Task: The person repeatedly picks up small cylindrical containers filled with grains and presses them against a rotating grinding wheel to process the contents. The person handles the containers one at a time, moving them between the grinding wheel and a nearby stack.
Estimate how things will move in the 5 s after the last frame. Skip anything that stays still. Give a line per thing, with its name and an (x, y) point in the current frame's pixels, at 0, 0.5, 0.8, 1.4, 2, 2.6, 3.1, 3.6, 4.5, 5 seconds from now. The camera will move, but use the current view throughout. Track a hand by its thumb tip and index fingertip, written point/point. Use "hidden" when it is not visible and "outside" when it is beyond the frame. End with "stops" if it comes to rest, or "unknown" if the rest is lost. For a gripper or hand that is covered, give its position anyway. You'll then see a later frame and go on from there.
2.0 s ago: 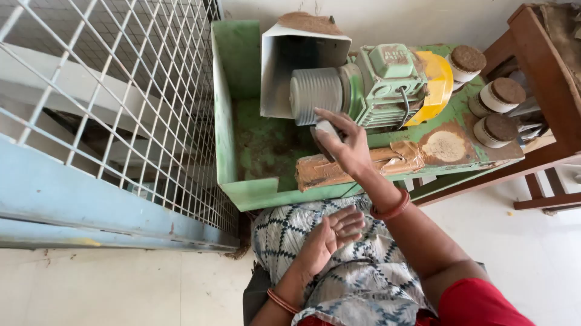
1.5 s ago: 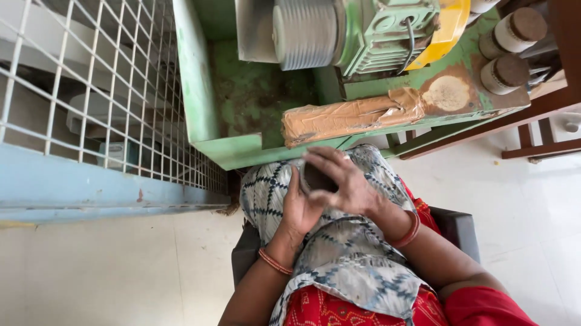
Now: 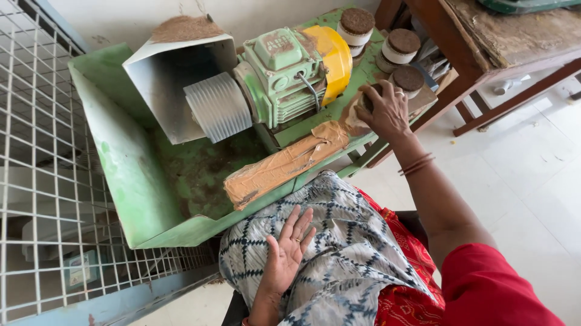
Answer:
white cylindrical container with brown filling: (369, 102) (246, 142) (195, 87) (201, 80) (193, 84) (204, 84) (196, 94) (324, 105) (425, 64) (426, 72)
right hand: (358, 112)/(362, 88) (246, 160)/(235, 135) (195, 104)/(184, 76) (186, 102)/(180, 72) (181, 107)/(175, 79) (200, 102)/(193, 74) (195, 113)/(185, 84) (312, 118)/(313, 89) (386, 71)/(417, 35) (344, 36)/(377, 17)

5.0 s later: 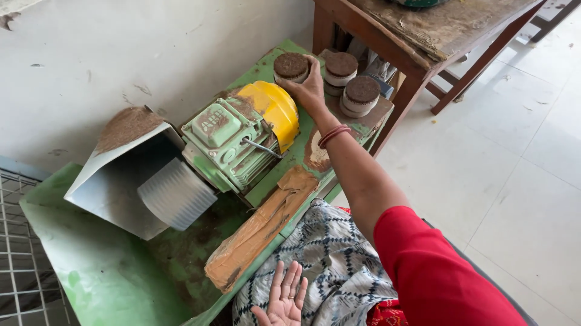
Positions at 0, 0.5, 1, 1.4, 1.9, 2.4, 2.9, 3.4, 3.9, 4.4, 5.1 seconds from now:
white cylindrical container with brown filling: (291, 69) (315, 141) (171, 216) (159, 229) (130, 198) (129, 189) (141, 192) (171, 216) (176, 231) (147, 222) (176, 229)
left hand: (250, 307)/(281, 264) (255, 307)/(286, 265) (252, 320)/(287, 268) outside/(284, 274) outside/(281, 275) outside/(282, 277) outside/(287, 275) outside/(288, 277) (249, 325)/(287, 275) outside/(285, 275) (247, 321)/(286, 272)
right hand: (279, 82)/(304, 54) (344, 125)/(312, 107) (170, 223)/(153, 201) (157, 230)/(137, 215) (127, 205)/(108, 189) (122, 198)/(103, 182) (134, 205)/(112, 188) (169, 235)/(144, 224) (170, 245)/(148, 237) (144, 238)/(119, 224) (171, 227)/(148, 217)

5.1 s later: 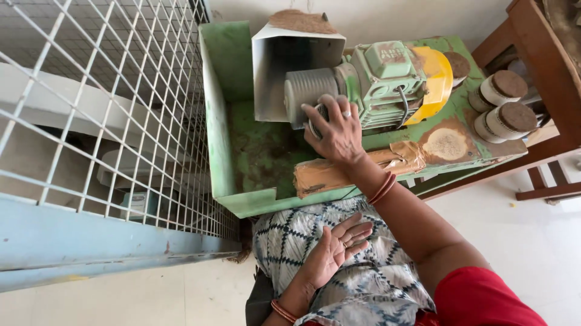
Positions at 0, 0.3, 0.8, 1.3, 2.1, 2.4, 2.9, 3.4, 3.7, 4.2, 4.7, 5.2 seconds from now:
white cylindrical container with brown filling: (321, 121) (308, 68) (312, 95) (311, 115) (305, 68) (301, 114) (295, 93) (309, 69) (311, 117) (309, 107) (327, 220) (356, 211)
left hand: (322, 224)/(361, 214) (322, 225)/(360, 214) (323, 226)/(360, 217) (320, 224)/(357, 213) (317, 228)/(355, 217) (316, 226)/(355, 215) (315, 227)/(355, 216) (318, 227)/(355, 214) (320, 226)/(357, 215) (317, 223)/(355, 212) (288, 216)/(320, 203) (302, 222)/(340, 206)
right hand: (307, 121)/(304, 101) (289, 78)/(290, 55) (296, 101)/(295, 79) (295, 119)/(293, 98) (288, 76)/(289, 52) (286, 121)/(282, 100) (281, 99)/(279, 75) (292, 78)/(293, 54) (298, 121)/(297, 100) (293, 112)/(292, 90) (339, 195)/(310, 195) (345, 226)/(346, 188)

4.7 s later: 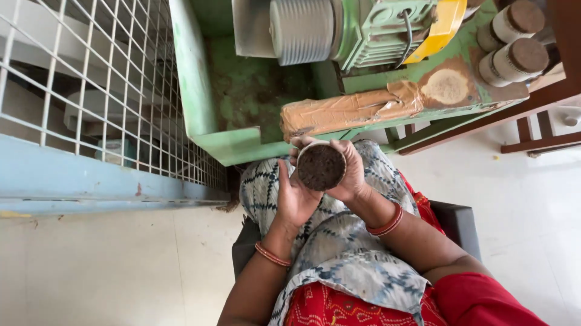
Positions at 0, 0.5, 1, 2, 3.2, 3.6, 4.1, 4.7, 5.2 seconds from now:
white cylindrical container with brown filling: (320, 167) (354, 158) (476, 71) (469, 81) (487, 67) (544, 17) (552, 17) stops
white cylindrical container with brown filling: (472, 5) (472, 5) (472, 5) (472, 5) (472, 5) (472, 5) (469, 9) (511, 47) (319, 25)
left hand: (279, 163)/(313, 150) (293, 168)/(334, 154) (298, 168)/(338, 156) (298, 169)/(337, 162) (295, 169)/(334, 164) (281, 171)/(321, 165) (280, 170)/(319, 164) (290, 167)/(329, 159) (297, 169)/(333, 157)
right hand: (336, 140)/(304, 139) (339, 173)/(344, 132) (448, 72)/(470, 47) (441, 83)/(466, 60) (458, 75)/(481, 47) (510, 25)/outside (447, 17)/outside (559, 51)/(535, 17) (299, 29)/outside

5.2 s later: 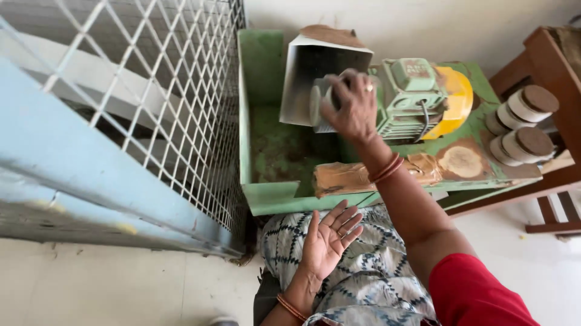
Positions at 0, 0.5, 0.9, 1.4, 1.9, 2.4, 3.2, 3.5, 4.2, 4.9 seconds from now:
white cylindrical container with brown filling: (338, 100) (335, 125) (328, 105) (326, 78) (329, 78) (330, 113) (327, 75) (332, 124) (332, 126) (327, 118)
left hand: (315, 211)/(347, 203) (311, 214)/(343, 206) (307, 213)/(337, 205) (305, 214)/(333, 205) stops
right hand: (323, 102)/(327, 80) (320, 131)/(322, 108) (314, 109)/(317, 86) (309, 83)/(315, 59) (313, 84)/(317, 59) (315, 118)/(319, 95) (310, 82)/(315, 58) (316, 130)/(319, 106) (319, 128)/(321, 105) (312, 122)/(315, 97)

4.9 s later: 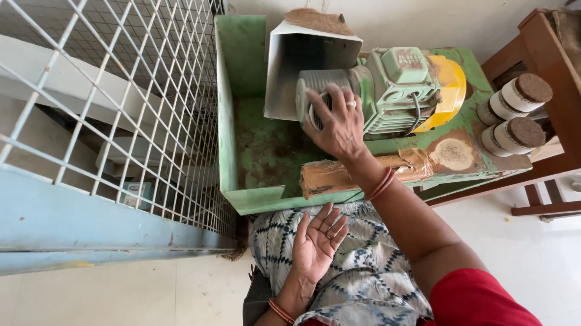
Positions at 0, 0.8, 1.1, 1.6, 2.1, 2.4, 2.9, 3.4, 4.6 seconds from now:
white cylindrical container with brown filling: (323, 111) (329, 77) (325, 114) (324, 77) (328, 70) (324, 115) (327, 81) (324, 78) (325, 100)
right hand: (308, 116)/(311, 89) (310, 82)/(315, 56) (309, 121)/(310, 94) (306, 83)/(312, 56) (311, 74)/(316, 49) (307, 122)/(310, 96) (311, 87)/(316, 61) (307, 80)/(312, 53) (309, 104)/(311, 77)

